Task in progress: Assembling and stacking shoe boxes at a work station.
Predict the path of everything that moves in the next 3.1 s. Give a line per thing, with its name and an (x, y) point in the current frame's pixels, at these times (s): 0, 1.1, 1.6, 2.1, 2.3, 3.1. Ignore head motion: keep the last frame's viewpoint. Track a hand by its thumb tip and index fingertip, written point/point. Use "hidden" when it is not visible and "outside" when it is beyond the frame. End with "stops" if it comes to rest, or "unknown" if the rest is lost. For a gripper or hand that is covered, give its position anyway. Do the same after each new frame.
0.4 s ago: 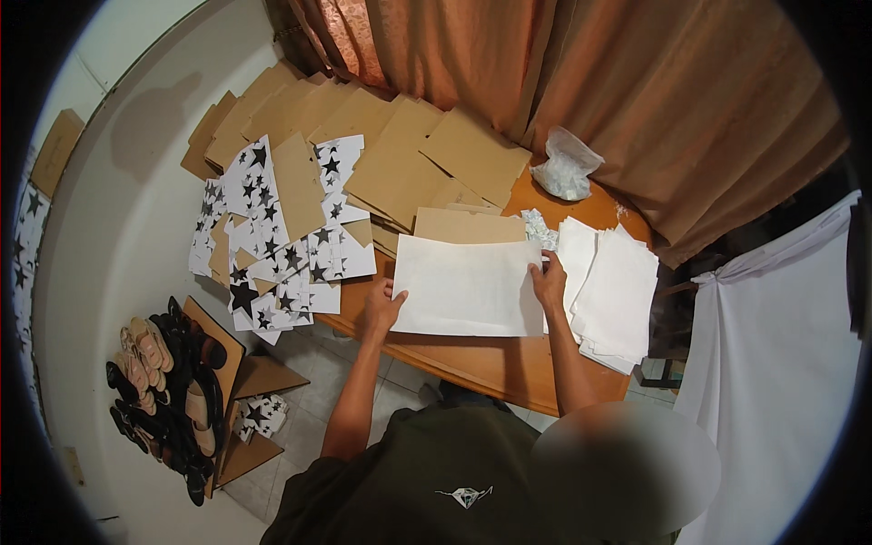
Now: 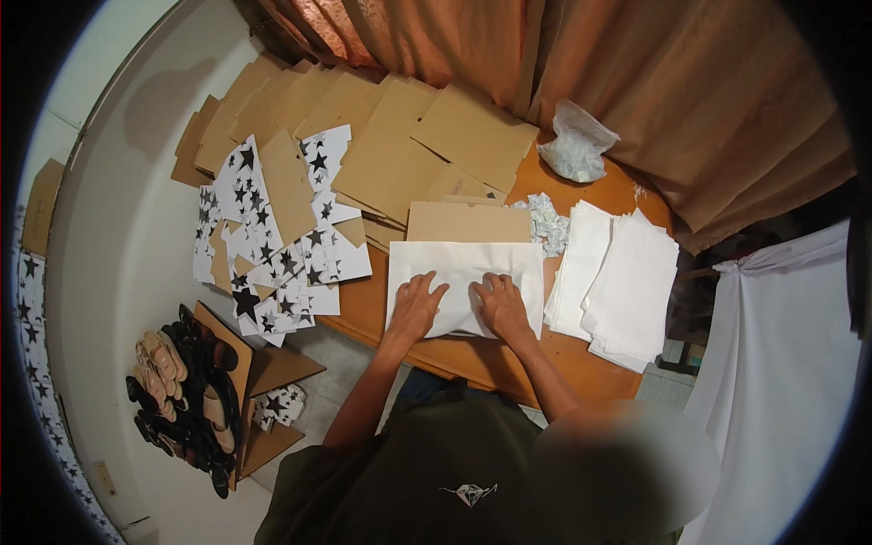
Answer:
white tissue paper sheet: (463, 286) (464, 307) (462, 308) (462, 309) (461, 307) (454, 300)
left hand: (438, 308)/(445, 285) (437, 310)/(456, 282) (428, 311)/(453, 281) (430, 312)/(452, 281) (446, 306)/(454, 283) (545, 288)/(536, 263)
right hand: (484, 301)/(478, 287) (481, 303)/(471, 288) (488, 311)/(472, 285) (481, 309)/(479, 281) (476, 306)/(481, 282) (563, 293)/(572, 273)

